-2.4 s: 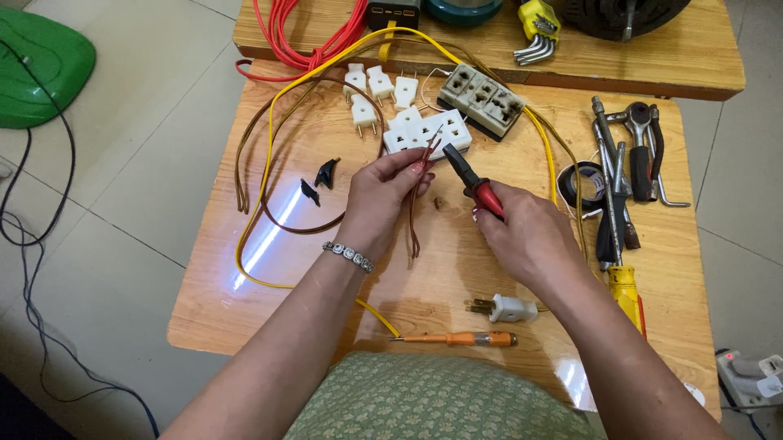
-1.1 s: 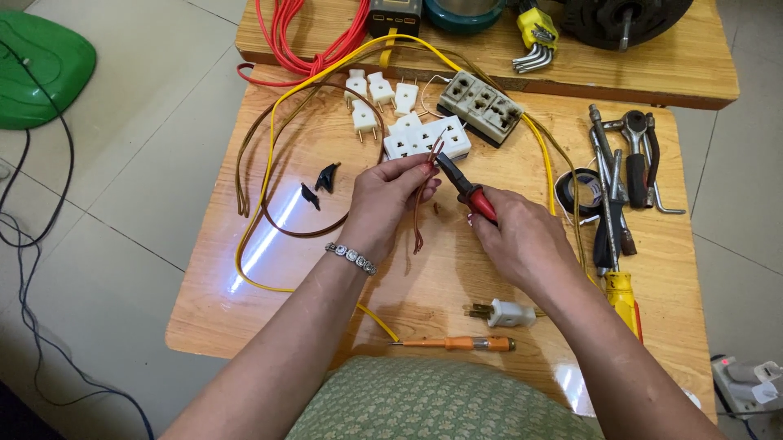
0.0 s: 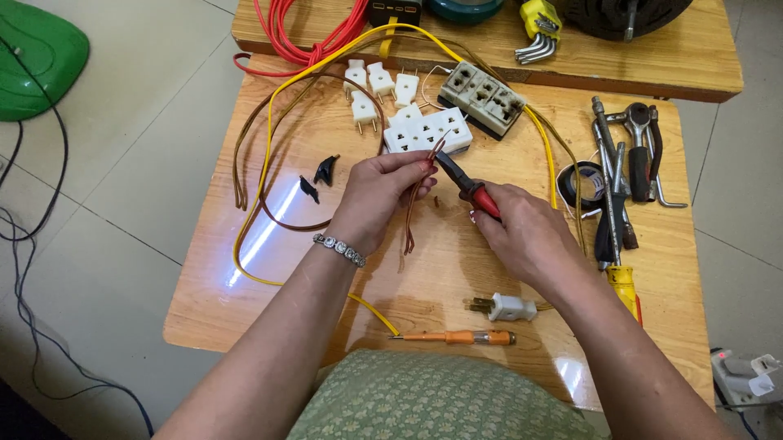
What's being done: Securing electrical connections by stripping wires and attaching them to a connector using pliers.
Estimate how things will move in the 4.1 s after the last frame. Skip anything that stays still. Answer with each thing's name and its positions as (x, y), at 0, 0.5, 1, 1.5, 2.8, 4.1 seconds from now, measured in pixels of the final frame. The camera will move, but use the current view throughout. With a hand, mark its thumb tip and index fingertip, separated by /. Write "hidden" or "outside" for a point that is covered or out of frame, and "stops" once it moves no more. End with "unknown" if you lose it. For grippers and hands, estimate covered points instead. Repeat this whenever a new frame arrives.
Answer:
red and black pliers: (475, 192) (475, 193) (475, 193) (475, 191) (472, 198) (523, 168)
left hand: (429, 168)/(429, 155) (428, 165)/(428, 154) (428, 166)/(428, 155) (428, 165)/(428, 153) (431, 170)/(429, 155) (413, 179)/(412, 159)
right hand: (478, 222)/(477, 204) (478, 225)/(474, 198) (477, 225)/(476, 195) (477, 223)/(476, 191) (473, 222)/(474, 197) (511, 190)/(521, 184)

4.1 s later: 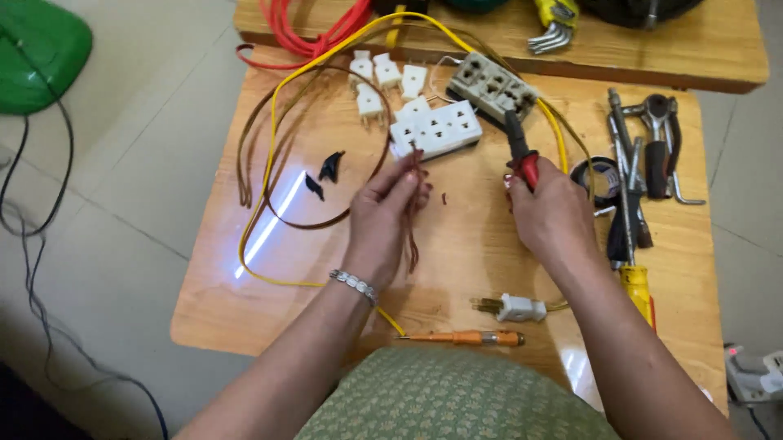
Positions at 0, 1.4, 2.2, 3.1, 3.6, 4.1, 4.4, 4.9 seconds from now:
red and black pliers: (525, 161) (474, 186) (472, 188) (469, 193) (468, 193) (468, 193) (503, 170) (471, 185)
short brown two-core wire: (410, 208) (416, 194) (421, 172) (425, 181) (425, 181) (427, 178) (438, 213) (411, 185)
left hand: (414, 175)/(412, 154) (429, 162)/(425, 152) (434, 160)/(428, 151) (436, 164)/(433, 158) (437, 167)/(430, 158) (439, 168)/(433, 158) (453, 202)/(449, 188) (422, 160)/(418, 144)
right hand: (513, 184)/(524, 178) (470, 213)/(472, 183) (470, 214)/(471, 182) (468, 212)/(475, 187) (465, 212)/(472, 189) (466, 213)/(473, 192) (493, 193)/(501, 183) (465, 210)/(473, 187)

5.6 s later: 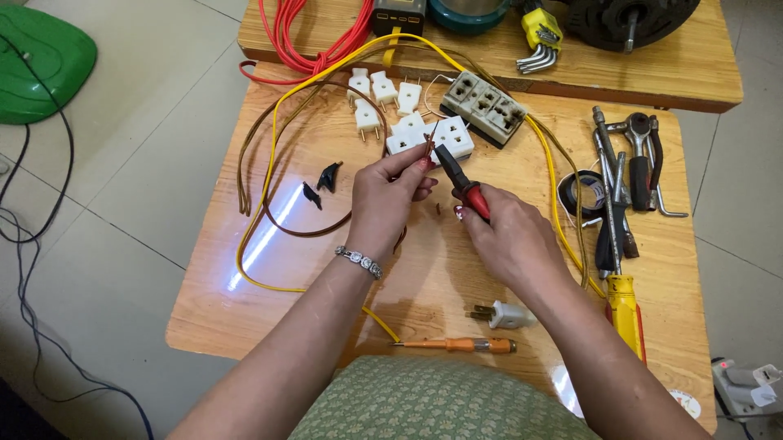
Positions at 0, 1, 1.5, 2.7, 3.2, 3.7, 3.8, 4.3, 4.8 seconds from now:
red and black pliers: (470, 193) (466, 193) (468, 191) (471, 194) (485, 178) (470, 191) stops
short brown two-core wire: (418, 183) (420, 184) (419, 190) (420, 199) (444, 221) (412, 203) stops
left hand: (423, 163)/(423, 148) (431, 164)/(429, 152) (431, 168)/(431, 161) (437, 173)/(434, 164) (456, 211)/(453, 200) (421, 179)/(419, 161) (420, 179)/(418, 163) (419, 179)/(419, 162) (420, 182)/(422, 168)
right hand: (464, 218)/(473, 212) (464, 216)/(470, 192) (469, 210)/(482, 168) (477, 212)/(476, 177) (478, 197)/(476, 179) (469, 211)/(471, 173) (465, 217)/(469, 176) (471, 216)/(475, 169) (485, 217)/(476, 172)

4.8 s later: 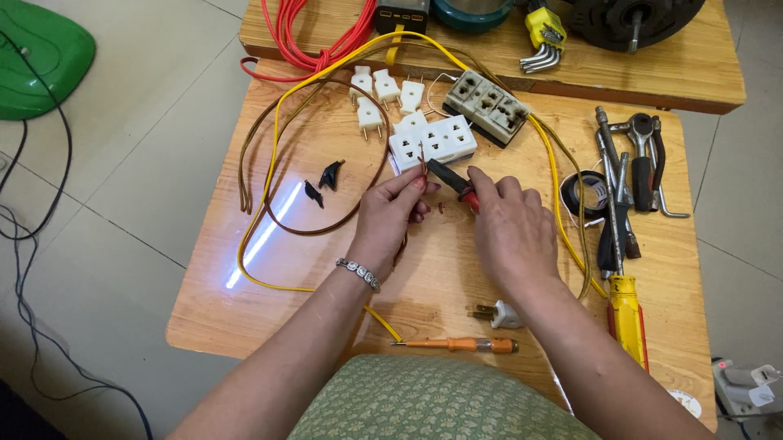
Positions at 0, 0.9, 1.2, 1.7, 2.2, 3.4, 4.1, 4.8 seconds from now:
red and black pliers: (467, 194) (490, 189) (481, 219) (472, 224) (469, 224) (463, 234) stops
short brown two-core wire: (414, 202) (416, 203) (416, 198) (430, 177) (430, 173) (437, 185) stops
left hand: (421, 182)/(422, 168) (422, 185)/(424, 166) (425, 178)/(424, 165) (427, 175)/(439, 156) (423, 177)/(441, 160) (428, 190)/(440, 175) (432, 195)/(440, 179) (434, 195)/(442, 181)
right hand: (486, 217)/(477, 173) (484, 212)/(489, 195) (470, 231)/(467, 233) (460, 230)/(450, 235) (461, 228)/(452, 236) (453, 223)/(441, 240) stops

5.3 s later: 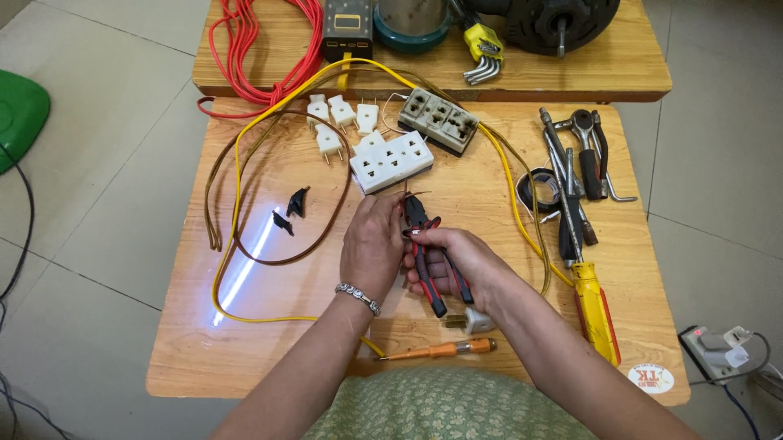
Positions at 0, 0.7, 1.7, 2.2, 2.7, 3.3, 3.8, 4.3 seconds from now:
red and black pliers: (427, 246) (428, 246) (430, 244) (435, 243) (430, 235) (434, 238) (448, 226) (431, 230)
short brown two-core wire: (403, 200) (404, 198) (406, 198) (404, 192) (407, 186) (411, 194) (412, 220) (375, 197)
left hand: (396, 210)/(404, 196) (404, 208)/(403, 192) (401, 209)/(406, 196) (398, 200)/(401, 187) (406, 198)/(407, 180) (408, 203)/(408, 185) (410, 224)/(414, 206) (374, 197)/(381, 186)
right hand: (416, 236)/(413, 248) (417, 234)/(412, 250) (419, 234)/(410, 249) (421, 237)/(416, 252) (417, 230)/(416, 240) (421, 233)/(421, 241) (435, 215)/(428, 226) (421, 219)/(409, 229)

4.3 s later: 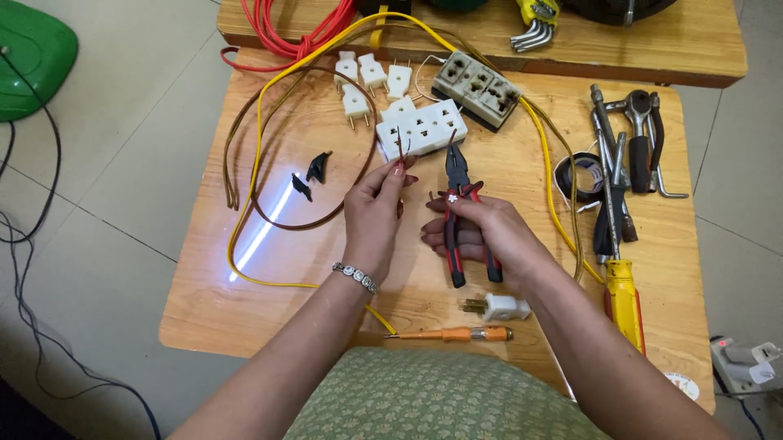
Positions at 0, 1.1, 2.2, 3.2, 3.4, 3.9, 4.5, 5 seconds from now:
red and black pliers: (464, 208) (509, 181) (497, 166) stops
short brown two-core wire: (401, 171) (410, 175) (440, 179) (432, 158) (435, 159) (436, 178) (435, 186) (436, 187)
left hand: (400, 171)/(409, 160) (425, 167)/(414, 157) (438, 177)/(448, 187) (439, 168)/(434, 158) (441, 172)/(434, 161) (436, 184)/(434, 173) (428, 190)/(428, 186) (429, 192)/(428, 190)
right hand: (449, 198)/(434, 208) (499, 193)/(533, 174) (460, 185)/(464, 177) (483, 152)/(475, 141) (470, 161)/(474, 137) (460, 181)/(457, 181) (451, 187)/(450, 213) (453, 196)/(452, 198)

